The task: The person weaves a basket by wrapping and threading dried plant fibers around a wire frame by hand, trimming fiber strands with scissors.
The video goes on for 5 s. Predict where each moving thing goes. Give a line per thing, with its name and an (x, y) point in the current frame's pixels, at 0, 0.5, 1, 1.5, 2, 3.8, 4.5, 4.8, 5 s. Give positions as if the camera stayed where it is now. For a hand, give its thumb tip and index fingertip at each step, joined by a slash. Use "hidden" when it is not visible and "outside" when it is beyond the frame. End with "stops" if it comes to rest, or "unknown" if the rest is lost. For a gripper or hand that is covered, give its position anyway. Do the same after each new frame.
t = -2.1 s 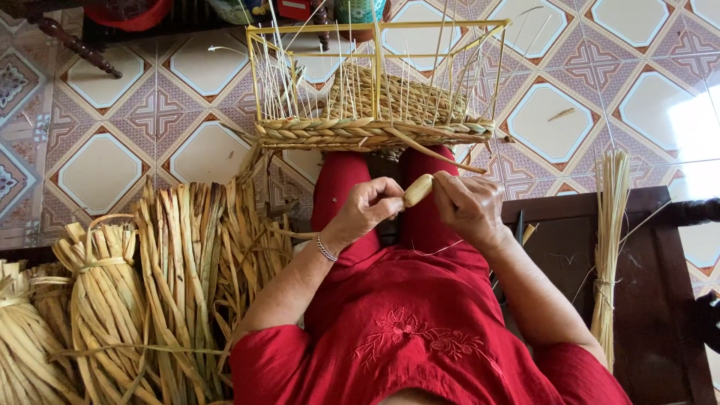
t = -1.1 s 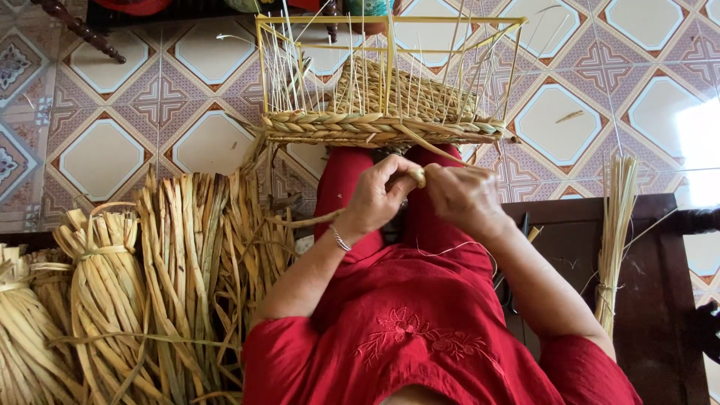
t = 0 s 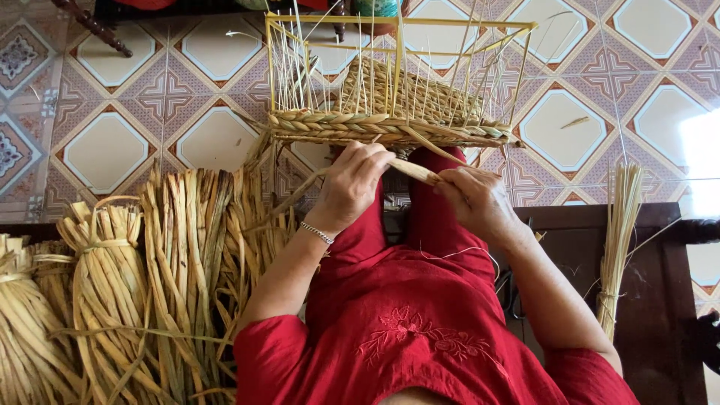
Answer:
partly woven basket with yellow wire frame: (396, 88) (396, 88) (396, 88) (396, 88) (396, 88) (393, 77) (391, 69) stops
long dried plant fiber strand: (409, 170) (411, 174) (425, 184) (427, 185) (420, 165) hidden (496, 148) (504, 145) (513, 131)
left hand: (390, 165)/(392, 154) (407, 187)/(404, 179) (417, 198)/(416, 197) (428, 192)/(428, 172) (403, 169)/(409, 168) (394, 124)/(393, 113) (397, 136)/(397, 127) (398, 131)/(398, 128) (399, 112)/(402, 100)
right hand: (439, 187)/(440, 183) (437, 180)/(433, 172) (443, 175)/(439, 175) (436, 178)/(436, 171) (428, 173)/(428, 161) unknown

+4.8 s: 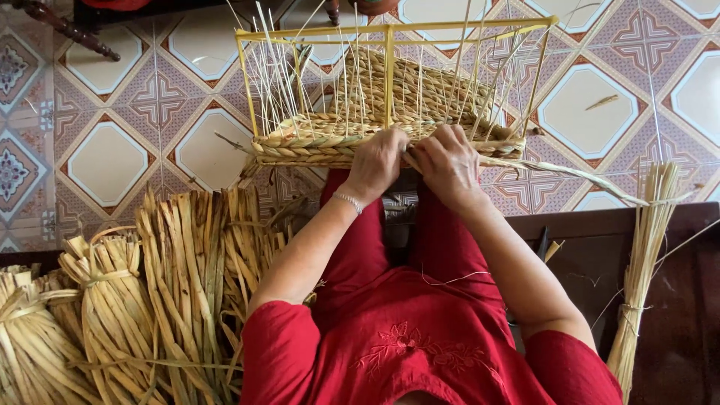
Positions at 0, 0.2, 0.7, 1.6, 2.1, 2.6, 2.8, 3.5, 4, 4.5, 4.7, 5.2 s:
long dried plant fiber strand: (523, 164) (533, 160) (542, 175) (542, 201) (542, 198) (569, 134) (558, 132) (519, 157) (529, 187) (526, 189) (542, 184) (509, 197)
left hand: (404, 146)/(403, 144) (405, 123)/(407, 111) (405, 141)/(417, 130) (416, 138)/(418, 132) (425, 134)/(436, 122) (432, 168)/(437, 146) (444, 163)/(431, 151) (429, 145)/(434, 135) (432, 130)/(425, 106) (434, 138)/(439, 137) (432, 158)/(448, 132) (447, 148)/(448, 138)
right hand: (417, 150)/(423, 146) (420, 167)/(430, 153) (453, 138)/(458, 137) (448, 143)/(467, 138) (458, 175)/(466, 165) (471, 134)/(475, 140) (470, 132)/(472, 134) (458, 149)/(476, 137) (459, 154)/(473, 146) (462, 170)/(473, 160) (467, 152)/(466, 141) (470, 145)/(477, 144)

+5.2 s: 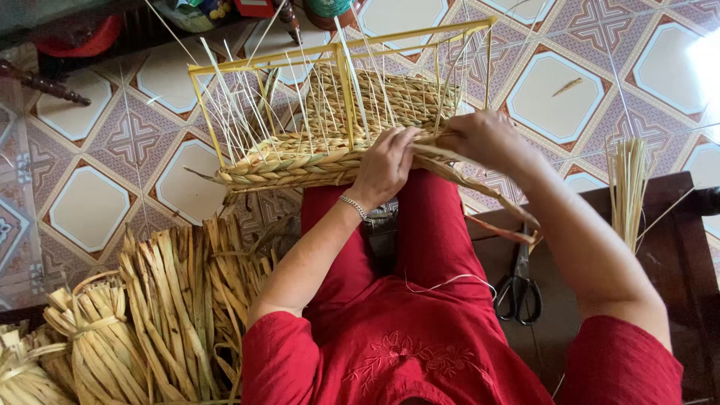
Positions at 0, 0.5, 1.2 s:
long dried plant fiber strand: (484, 189) (461, 185) (479, 149)
left hand: (418, 148)/(417, 138) (410, 142)/(404, 146) (414, 141)/(426, 135)
right hand: (439, 143)/(446, 141) (425, 146)/(447, 144) (489, 152)/(500, 148)

